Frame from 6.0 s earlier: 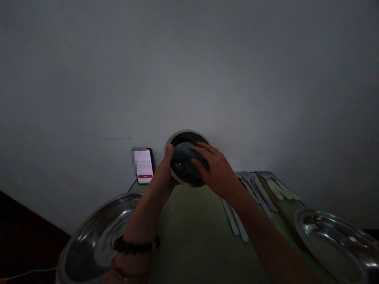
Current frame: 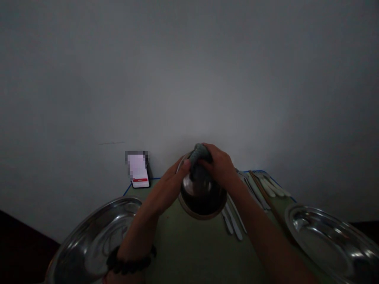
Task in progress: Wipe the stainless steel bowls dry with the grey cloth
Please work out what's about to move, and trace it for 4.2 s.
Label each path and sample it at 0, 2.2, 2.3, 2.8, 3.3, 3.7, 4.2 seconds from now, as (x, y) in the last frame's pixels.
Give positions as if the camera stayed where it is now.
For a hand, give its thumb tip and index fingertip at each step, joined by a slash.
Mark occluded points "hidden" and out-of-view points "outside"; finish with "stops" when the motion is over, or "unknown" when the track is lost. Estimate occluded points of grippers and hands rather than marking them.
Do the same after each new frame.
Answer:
small stainless steel bowl: (203, 186) (175, 188) (173, 187) (181, 200) (175, 202) (186, 188) (187, 179)
grey cloth: (199, 154) (192, 176) (182, 176) (201, 185) (194, 187) (217, 169) (224, 167)
left hand: (189, 160)/(198, 153) (171, 153)/(168, 173) (170, 153)/(168, 172) (181, 163)/(178, 183) (179, 162)/(176, 182) (166, 151)/(166, 170) (166, 156)/(171, 174)
right hand: (198, 158)/(199, 146) (194, 156)/(183, 144) (185, 162)/(178, 146) (191, 165)/(183, 165) (183, 168)/(174, 166) (202, 150)/(198, 162) (207, 154)/(206, 163)

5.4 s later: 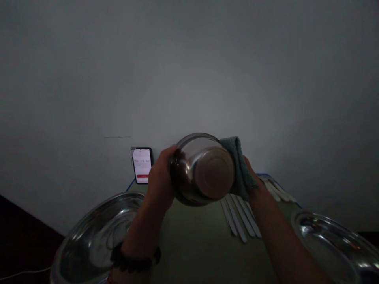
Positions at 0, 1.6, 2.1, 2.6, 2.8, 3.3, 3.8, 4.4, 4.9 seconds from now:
small stainless steel bowl: (201, 169) (203, 184) (188, 154) (194, 160) (189, 149) (197, 149) (202, 151) (216, 164) (188, 154)
grey cloth: (238, 166) (240, 167) (233, 165) (227, 163) (224, 162) (202, 159) (204, 144) (231, 150) (199, 158)
left hand: (175, 148)/(182, 157) (184, 145)/(184, 163) (151, 147)/(164, 146) (161, 145)/(169, 146) (156, 152)/(173, 139) (194, 149)/(208, 154) (193, 147)/(208, 154) (214, 160)/(213, 177) (169, 140)/(184, 142)

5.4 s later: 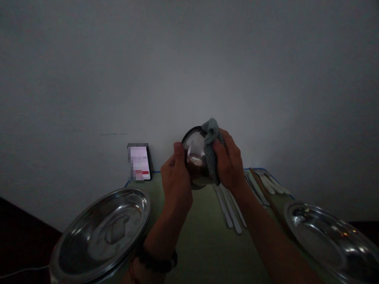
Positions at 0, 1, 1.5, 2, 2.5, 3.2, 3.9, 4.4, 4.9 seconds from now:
small stainless steel bowl: (200, 157) (186, 155) (190, 155) (194, 174) (185, 163) (189, 157) (185, 153) (189, 156) (197, 171)
grey cloth: (212, 148) (206, 151) (189, 152) (206, 159) (218, 156) (219, 160) (216, 158) (221, 156) (226, 155)
left hand: (180, 139)/(193, 161) (157, 137)/(177, 142) (183, 141)/(190, 157) (189, 146)/(182, 174) (160, 140)/(165, 149) (161, 139)/(166, 146) (153, 142)/(160, 151) (158, 140)/(166, 154) (177, 143)/(177, 153)
right hand: (215, 140)/(207, 130) (207, 147)/(205, 129) (191, 154)/(185, 138) (203, 144)/(199, 149) (210, 139)/(202, 150) (212, 139)/(200, 143) (214, 140)/(202, 139) (215, 139)/(204, 136) (213, 142)/(206, 143)

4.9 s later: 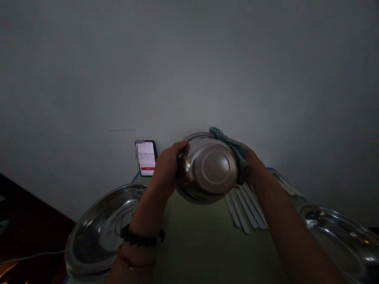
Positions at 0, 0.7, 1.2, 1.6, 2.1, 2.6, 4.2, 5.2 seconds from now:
small stainless steel bowl: (205, 168) (205, 170) (201, 140) (198, 164) (202, 144) (199, 149) (198, 156) (195, 146)
grey cloth: (236, 152) (237, 152) (232, 155) (231, 152) (235, 155) hidden (207, 152) (204, 147)
left hand: (185, 140)/(185, 149) (186, 139)/(188, 149) (171, 146)/(187, 153) (172, 135)/(175, 147) (174, 153)/(185, 156) (162, 137)/(171, 138) (189, 129)/(194, 157) unknown
right hand: (222, 139)/(215, 140) (220, 141)/(215, 133) (225, 138)/(213, 130) (218, 141)/(213, 131) (231, 133)/(221, 123) unknown

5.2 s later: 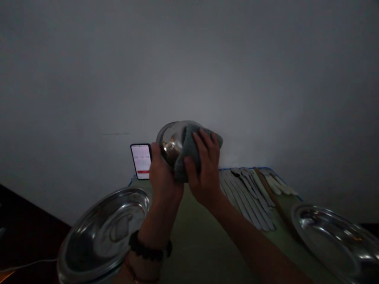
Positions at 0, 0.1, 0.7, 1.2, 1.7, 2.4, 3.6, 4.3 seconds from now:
small stainless steel bowl: (187, 149) (187, 148) (187, 155) (203, 154) (191, 158) (207, 155) (190, 153) (197, 150)
grey cloth: (194, 151) (196, 147) (211, 147) (204, 143) (215, 143) (205, 144) (221, 148) (185, 164)
right hand: (189, 159)/(195, 132) (181, 163)/(188, 135) (215, 135)/(207, 129) (194, 156)/(188, 138) (220, 135)/(208, 133) (201, 155)/(190, 136) (221, 136)/(211, 151) (182, 168)/(174, 143)

